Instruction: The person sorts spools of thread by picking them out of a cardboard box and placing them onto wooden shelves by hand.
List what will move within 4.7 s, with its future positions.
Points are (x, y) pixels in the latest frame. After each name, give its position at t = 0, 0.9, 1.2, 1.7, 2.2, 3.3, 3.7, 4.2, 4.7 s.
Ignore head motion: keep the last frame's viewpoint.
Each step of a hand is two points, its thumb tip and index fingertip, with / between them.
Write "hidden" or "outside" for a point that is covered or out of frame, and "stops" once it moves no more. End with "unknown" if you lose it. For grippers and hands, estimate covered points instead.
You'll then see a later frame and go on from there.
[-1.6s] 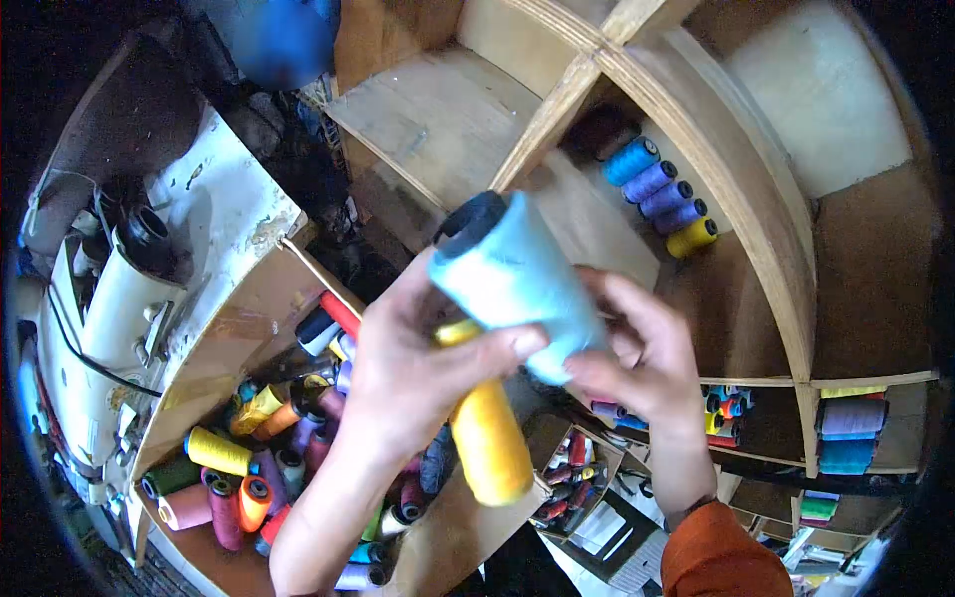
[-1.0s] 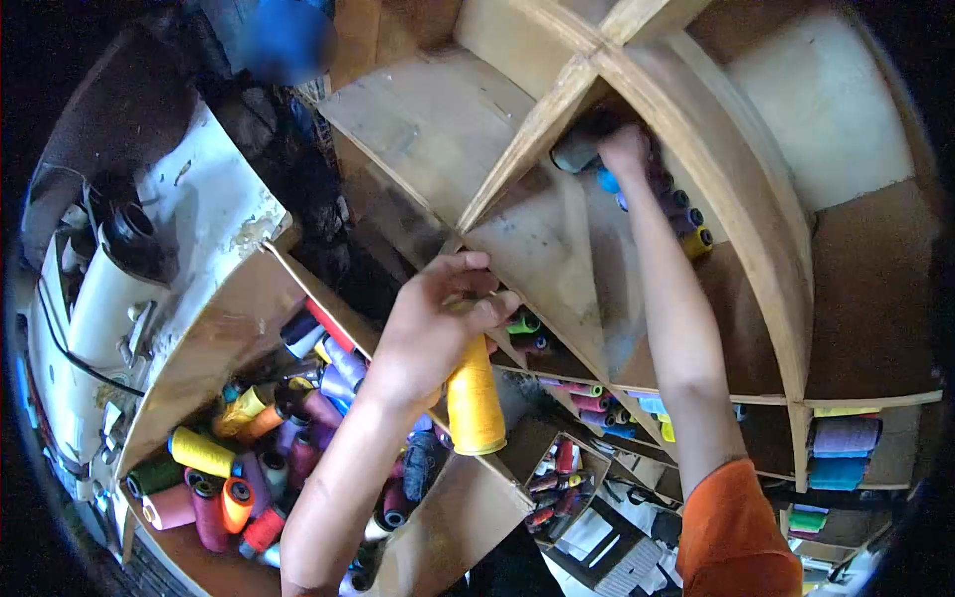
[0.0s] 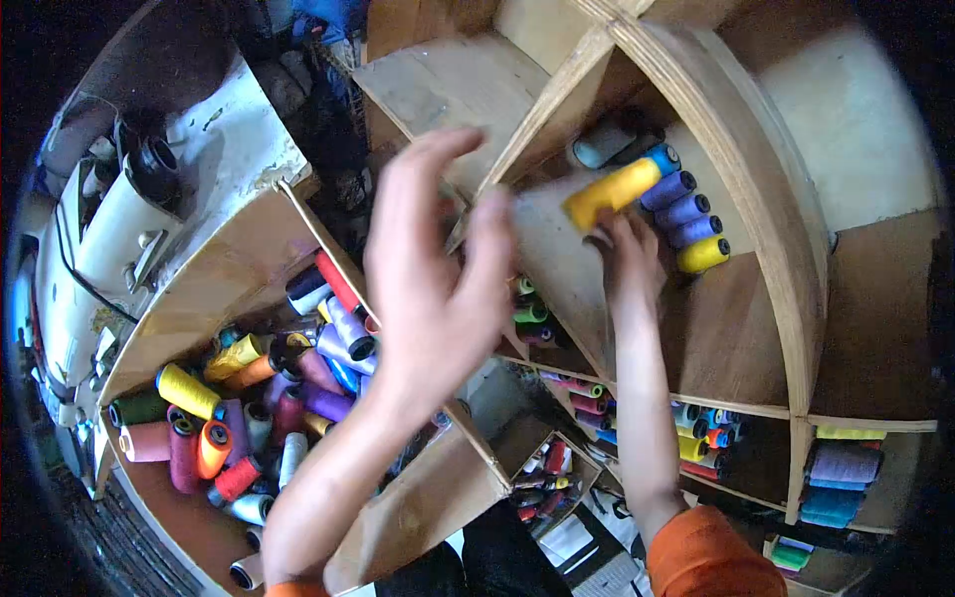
golden yellow thread spool: (613, 191) (558, 172) (539, 192) (598, 165) (597, 149) (595, 153) (595, 153) hidden hidden
yellow thread spool with blue core: (188, 393) (177, 391) (175, 387) (162, 391) (181, 378) (374, 383) (553, 305) (572, 157) (579, 161)
bright orange thread spool: (213, 448) (213, 448) (213, 448) (206, 429) (225, 405) (382, 477) (408, 423) (341, 419) (333, 515)
large maroon thread spool: (184, 454) (184, 454) (184, 454) hidden hidden (322, 555) (366, 510) (330, 505) outside
left hand: (491, 199)/(470, 142) (225, 456)/(223, 404) (225, 449)/(214, 391) (210, 445)/(187, 386) (215, 421)/(197, 364) (348, 527)/(368, 397) (353, 468)/(398, 298) (300, 456)/(329, 366) (290, 595)/(320, 380)
right hand: (613, 208)/(603, 199) (580, 189)/(593, 179) (536, 205)/(556, 178) (575, 168)/(599, 168) (570, 165)/(593, 161) (471, 441)/(451, 317) (553, 340)/(559, 277) (555, 169)/(584, 163) (441, 585)/(428, 388)

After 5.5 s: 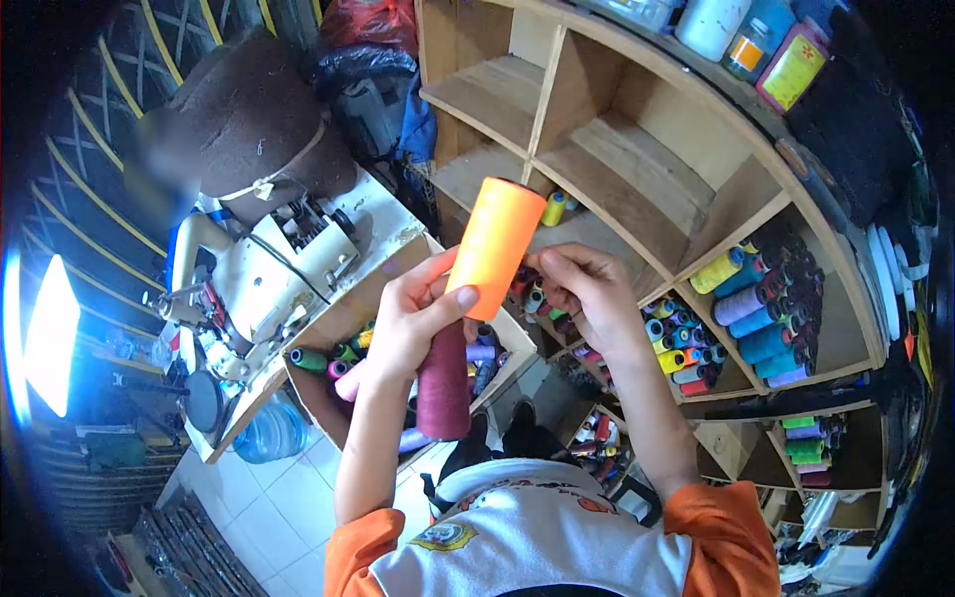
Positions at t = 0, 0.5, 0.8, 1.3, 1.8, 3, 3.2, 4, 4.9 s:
bright orange thread spool: (494, 248) (569, 312) (562, 332) (596, 299) (563, 315) (539, 219) stops
large maroon thread spool: (443, 379) (464, 411) (448, 420) (508, 436) (531, 423) (491, 379) (495, 363) (533, 278) (528, 231)
left hand: (477, 296)/(474, 254) (538, 360)/(547, 301) (546, 372)/(550, 312) (567, 349)/(576, 311) (558, 351)/(548, 314) (453, 324)/(447, 320) (453, 310)/(450, 307) (541, 283)/(520, 264) (366, 397)/(356, 380)
right hand: (548, 255)/(532, 264) (581, 274)/(576, 259) (590, 278)/(594, 265) (592, 289)/(584, 282) (568, 365)/(550, 342) (534, 218)/(543, 204) (527, 221)/(538, 206) (547, 268)/(543, 244) (523, 227)/(532, 207)

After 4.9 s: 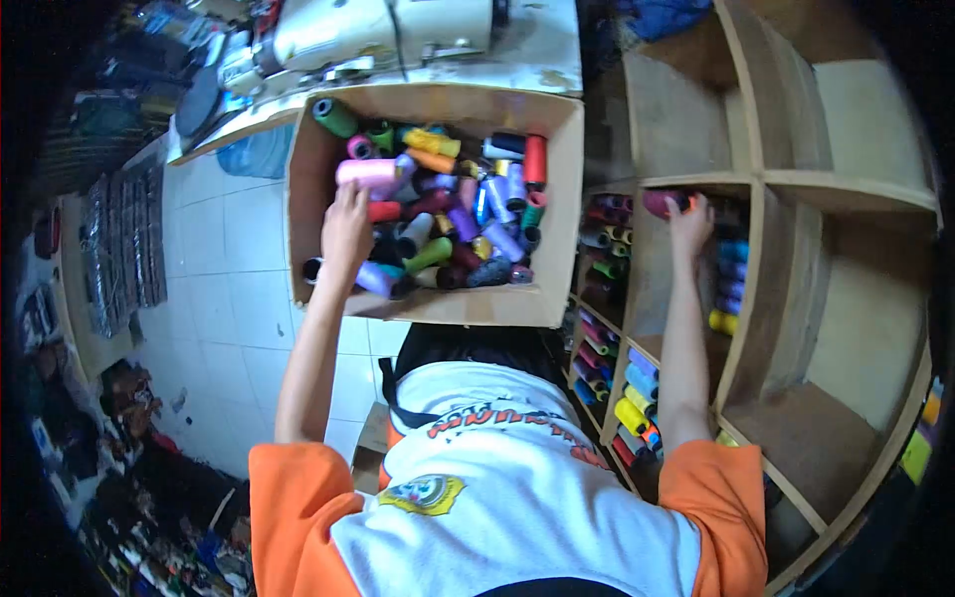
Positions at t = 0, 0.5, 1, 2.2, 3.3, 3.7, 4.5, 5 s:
light pink thread spool: (369, 175) (394, 170) (529, 268) (693, 272) (727, 238) (728, 240) (735, 229) (735, 229)
dark green thread spool: (336, 116) (336, 116) (336, 116) (370, 161) (634, 235) (629, 235) (719, 235) (724, 228)
hot pink thread spool: (361, 148) (361, 148) (357, 144) (416, 197) (630, 287) (624, 283) (613, 276) (617, 261)
left hand: (360, 214)/(363, 187) (385, 176)/(378, 157) (387, 148)/(342, 134) (397, 172)/(382, 162) (630, 291)/(628, 271) (624, 291)/(621, 273) (613, 293)/(610, 256) (609, 282)/(612, 246)
right hand: (668, 198)/(695, 193) (588, 236)/(607, 222) (532, 242)/(532, 236) (701, 264)/(715, 269) (723, 232)/(734, 247) (723, 239)/(723, 247) (713, 233)/(721, 235) (704, 229)/(714, 238)

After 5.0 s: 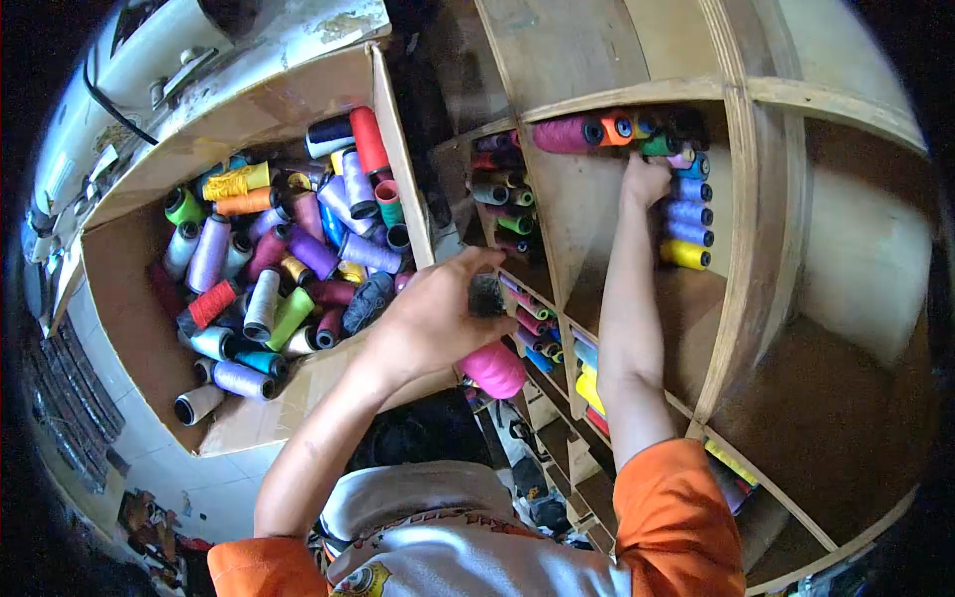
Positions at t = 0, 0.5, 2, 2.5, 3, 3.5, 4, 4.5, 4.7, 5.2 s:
hot pink thread spool: (491, 366) (548, 310) (632, 153) stops
lime green thread spool: (289, 318) (289, 318) (270, 329) (288, 352) (333, 401) (448, 404) (533, 442) (437, 529) (530, 443) (505, 517)
pale grey thread spool: (261, 304) (261, 304) (272, 312) (248, 324) (288, 397) (385, 388) (477, 417) (373, 450) (405, 412) (388, 461)
red thread spool: (209, 306) (209, 306) (209, 306) (209, 306) (209, 306) (237, 313) (284, 324) (368, 340) (362, 383) (398, 397)
light blue thread spool: (210, 342) (210, 342) (210, 342) (210, 342) (210, 342) (218, 323) (229, 298) (328, 397) (327, 395) (343, 427)
left hand: (506, 324)/(496, 256) (562, 263)/(550, 213) (282, 287)/(261, 267) (303, 312)/(257, 276) (254, 405)/(278, 324) (221, 328)/(237, 292) (238, 335)/(213, 246) (296, 403)/(361, 342) (277, 389)/(353, 334) (308, 427)/(401, 364)
right hand: (630, 151)/(645, 159) (545, 334)/(549, 283) (546, 275)/(563, 262) (450, 348)/(464, 302) (332, 437)/(311, 359) (462, 432)/(399, 320) (535, 458)/(489, 366) (402, 507)/(397, 445) (508, 433)/(502, 376) (518, 482)/(484, 421)

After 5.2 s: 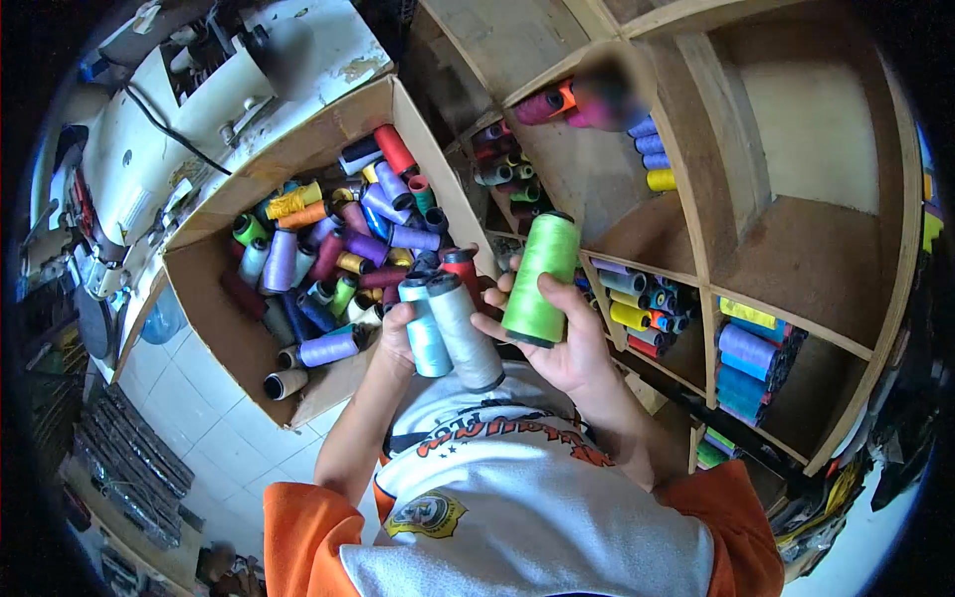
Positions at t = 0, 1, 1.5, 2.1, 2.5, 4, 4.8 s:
lime green thread spool: (542, 279) (578, 117) stops
pale grey thread spool: (464, 333) (430, 342) (445, 293) (578, 134) (560, 123) stops
red thread spool: (464, 278) (433, 295) (436, 246) (430, 248) (406, 264) (638, 138) (640, 120)
light blue thread spool: (425, 328) (387, 311) (405, 295) (413, 279) (395, 300) (515, 260) (531, 246)
left hand: (404, 310)/(461, 269) (381, 334)/(433, 255) (393, 282)/(438, 225) (407, 259)/(419, 224) (384, 282)/(394, 248) (541, 253)/(531, 223) (558, 241)/(543, 222)
right hand: (550, 281)/(521, 259) (558, 115)/(588, 125) (527, 190)/(518, 195) (553, 139)/(568, 135) (536, 124)/(555, 135) (632, 132)/(644, 136) (630, 117)/(639, 122)

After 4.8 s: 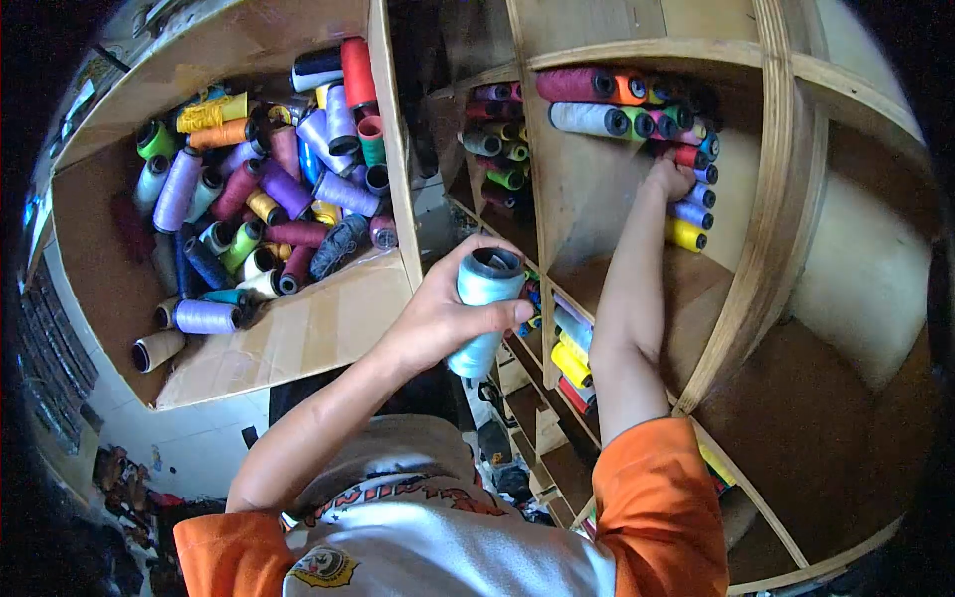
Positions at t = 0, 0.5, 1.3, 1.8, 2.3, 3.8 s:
light blue thread spool: (483, 310) (538, 208) (673, 178) stops
small maroon thread spool: (237, 190) (237, 190) (237, 190) (237, 190) hidden (668, 206)
large lavender thread spool: (178, 190) (178, 190) (178, 190) (178, 190) (178, 190) (433, 310)
left hand: (529, 314)/(518, 264) (493, 156)/(523, 161) (506, 288)/(504, 192) (230, 291)/(233, 279) (254, 190)/(237, 172) (449, 368)/(440, 216)
right hand: (671, 147)/(678, 156) (599, 226)/(569, 200) (679, 169)/(692, 188) (673, 174)/(690, 196) (522, 215)/(561, 197) (668, 197)/(684, 213)

